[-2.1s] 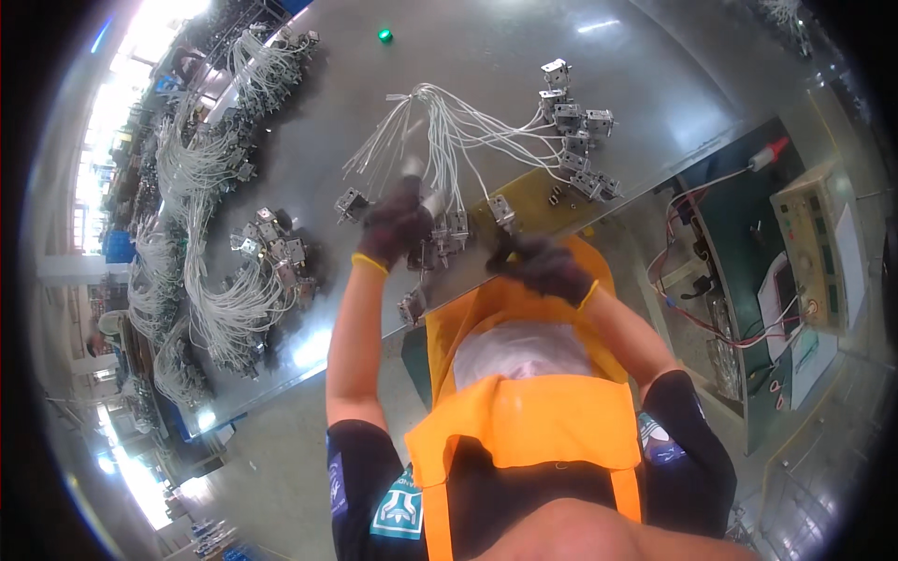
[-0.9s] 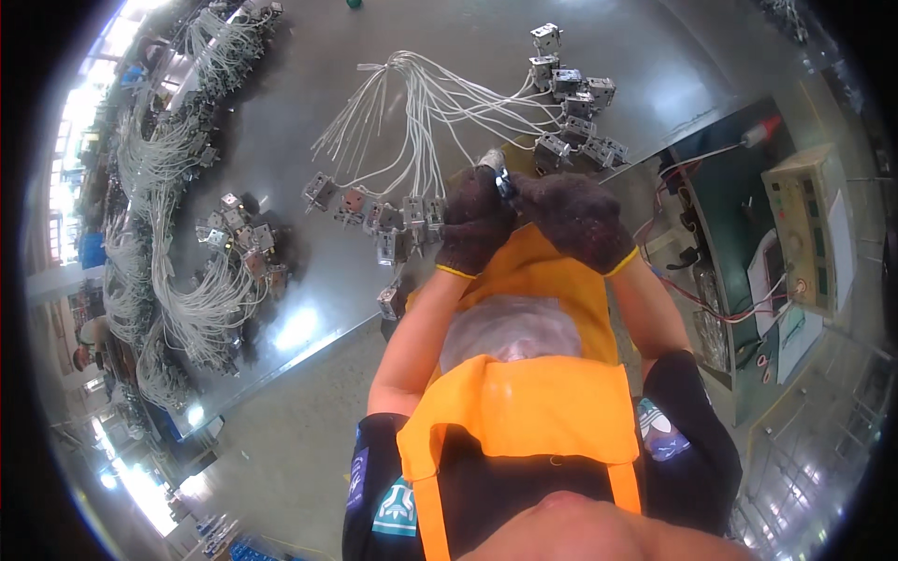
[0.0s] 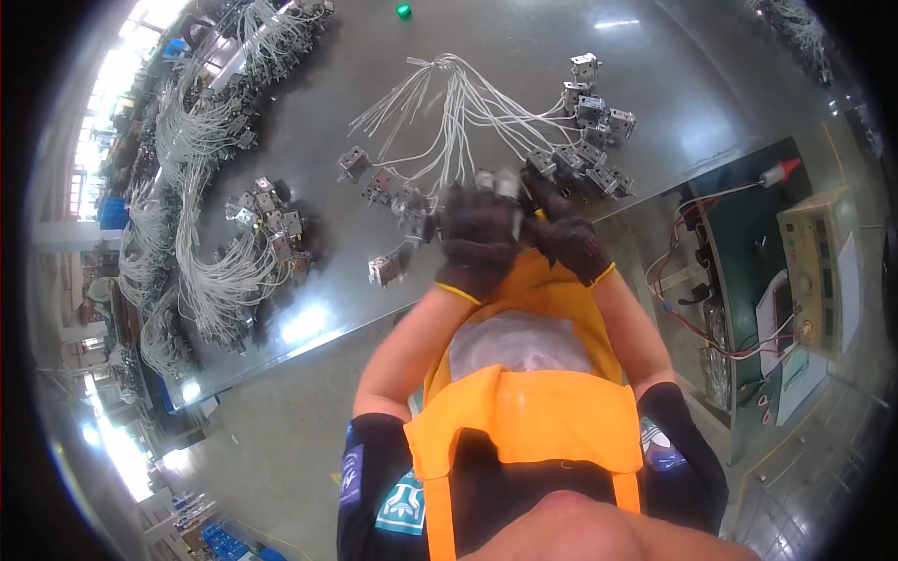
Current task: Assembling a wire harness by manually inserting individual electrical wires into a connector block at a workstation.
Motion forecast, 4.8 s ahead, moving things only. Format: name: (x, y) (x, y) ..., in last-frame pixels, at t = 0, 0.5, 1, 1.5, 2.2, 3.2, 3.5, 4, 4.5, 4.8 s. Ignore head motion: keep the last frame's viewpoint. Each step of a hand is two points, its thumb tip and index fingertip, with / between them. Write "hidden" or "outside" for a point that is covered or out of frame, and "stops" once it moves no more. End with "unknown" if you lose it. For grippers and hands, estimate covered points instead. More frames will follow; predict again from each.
small yellow-handled hand tool: (539, 213) (545, 212) hidden hidden (553, 238) hidden hidden hidden hidden (577, 225)
left hand: (501, 210)/(501, 173) (531, 197)/(516, 157) (533, 206)/(512, 176) (537, 208)/(525, 182) (497, 222)/(478, 173) (521, 203)/(500, 176) (539, 208)/(517, 172) (542, 203)/(532, 183) (548, 200)/(536, 183) (510, 241)/(492, 202)
right hand: (522, 219)/(522, 174) (530, 213)/(527, 171) (566, 204)/(556, 185) (544, 217)/(544, 209) (528, 240)/(516, 218) (551, 198)/(537, 181) (549, 214)/(539, 192) (549, 219)/(544, 206) (544, 211)/(540, 203) (543, 237)/(536, 212)

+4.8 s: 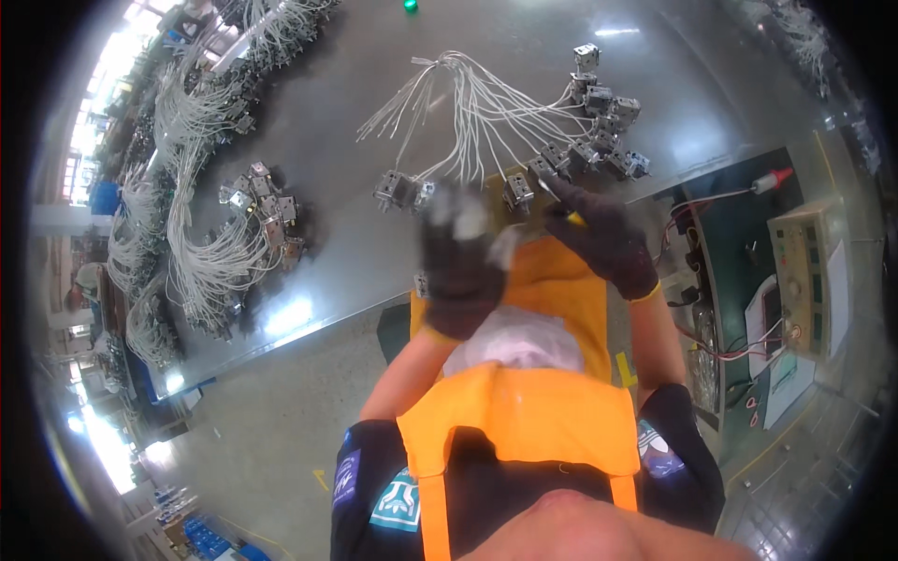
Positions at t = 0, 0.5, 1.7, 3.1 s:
tied bundle of white wires with metal connector blocks: (487, 119) (490, 114) (486, 104) (481, 101)
small yellow-handled hand tool: (574, 217) hidden hidden (539, 210)
left hand: (507, 230)/(491, 189) (528, 214)/(511, 179) (535, 202)/(517, 167) (525, 202)/(505, 156)
right hand: (540, 228)/(534, 203) (525, 218)/(519, 178) (542, 213)/(534, 193) (524, 205)/(529, 163)

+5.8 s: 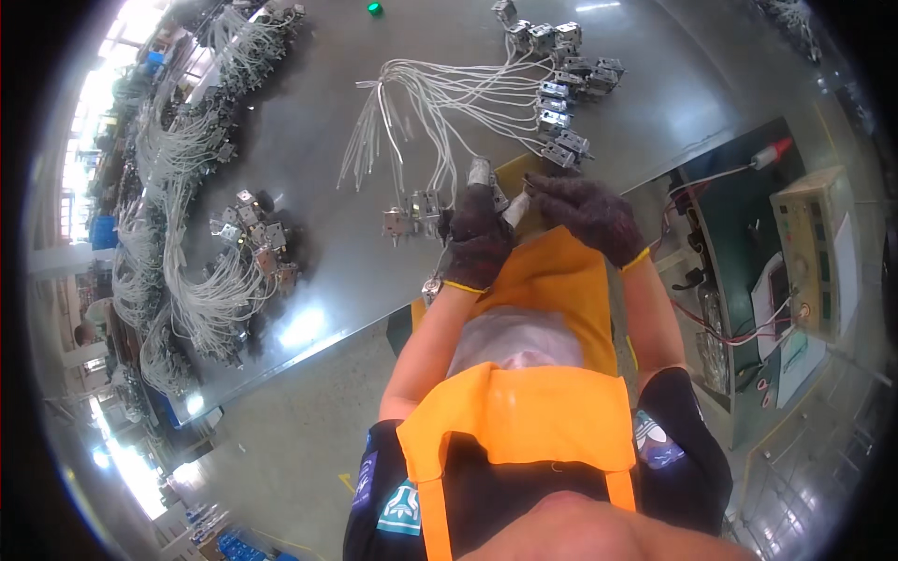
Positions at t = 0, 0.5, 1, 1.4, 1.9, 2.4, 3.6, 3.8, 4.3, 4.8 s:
tied bundle of white wires with metal connector blocks: (463, 112) (463, 114) (468, 109) (456, 110) (459, 108) (453, 101) (450, 101) (454, 98) (448, 87) (442, 80)
small yellow-handled hand tool: hidden hidden (513, 223) (498, 204) (546, 164) hidden (509, 193) (480, 182) (525, 163) hidden
left hand: (506, 196)/(488, 166) (521, 195)/(505, 169) (451, 230)/(436, 187) (476, 198)/(449, 160) (481, 203)/(463, 171) (516, 201)/(489, 159) (443, 264)/(418, 225) (494, 278)/(472, 242) (485, 218)/(472, 175) (508, 212)/(491, 174)
right hand: (541, 197)/(530, 171) (531, 214)/(522, 197) (494, 242)/(480, 205) (488, 216)/(483, 175) (527, 174)/(517, 143) (533, 209)/(520, 185) (493, 199)/(490, 160) (464, 204)/(454, 169) (504, 179)/(492, 154) (529, 215)/(518, 186)

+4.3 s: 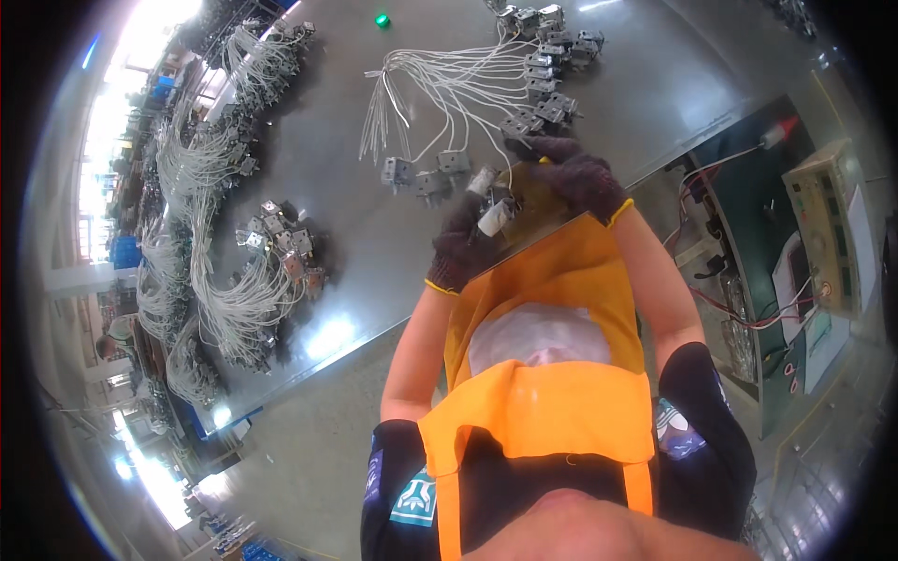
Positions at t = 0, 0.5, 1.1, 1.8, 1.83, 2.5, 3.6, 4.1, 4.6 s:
tied bundle of white wires with metal connector blocks: (463, 93) (457, 86) (464, 78) (461, 90) (467, 87) (469, 114) (468, 117) stops
small yellow-handled hand tool: (542, 160) hidden hidden (529, 152) (537, 147) hidden hidden hidden (547, 213)
left hand: (507, 215)/(492, 175) (529, 208)/(510, 173) (543, 200)/(527, 165) (521, 163)/(504, 139) (527, 161)/(511, 138) (534, 201)/(509, 167) (543, 195)/(523, 177) (549, 197)/(526, 167) (500, 213)/(460, 187)
right hand: (522, 176)/(509, 153) (548, 208)/(536, 181) (550, 213)/(549, 206) (510, 153)/(513, 130) (514, 147)/(516, 127) (553, 191)/(539, 171) (555, 219)/(543, 208) (553, 215)/(548, 207) (529, 223)/(520, 190)

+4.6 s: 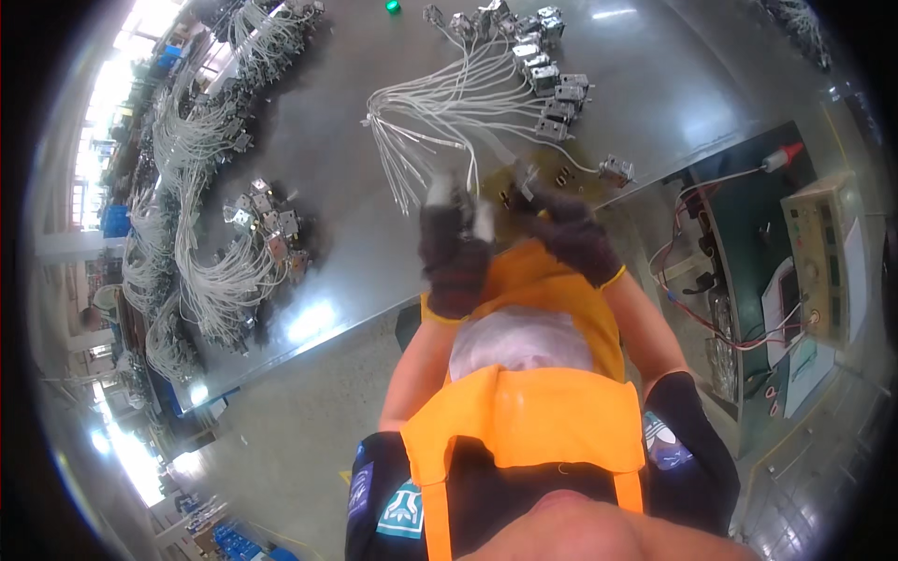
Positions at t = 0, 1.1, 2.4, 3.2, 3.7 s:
small yellow-handled hand tool: (540, 213) hidden (523, 232) hidden hidden
left hand: (493, 209)/(454, 179) (533, 197)/(521, 170) (488, 237)/(477, 205) (495, 204)/(477, 170) (523, 198)/(490, 165)
right hand: (520, 222)/(514, 188) (548, 219)/(538, 196) (511, 245)/(500, 207) (538, 199)/(531, 175) (550, 211)/(542, 191)

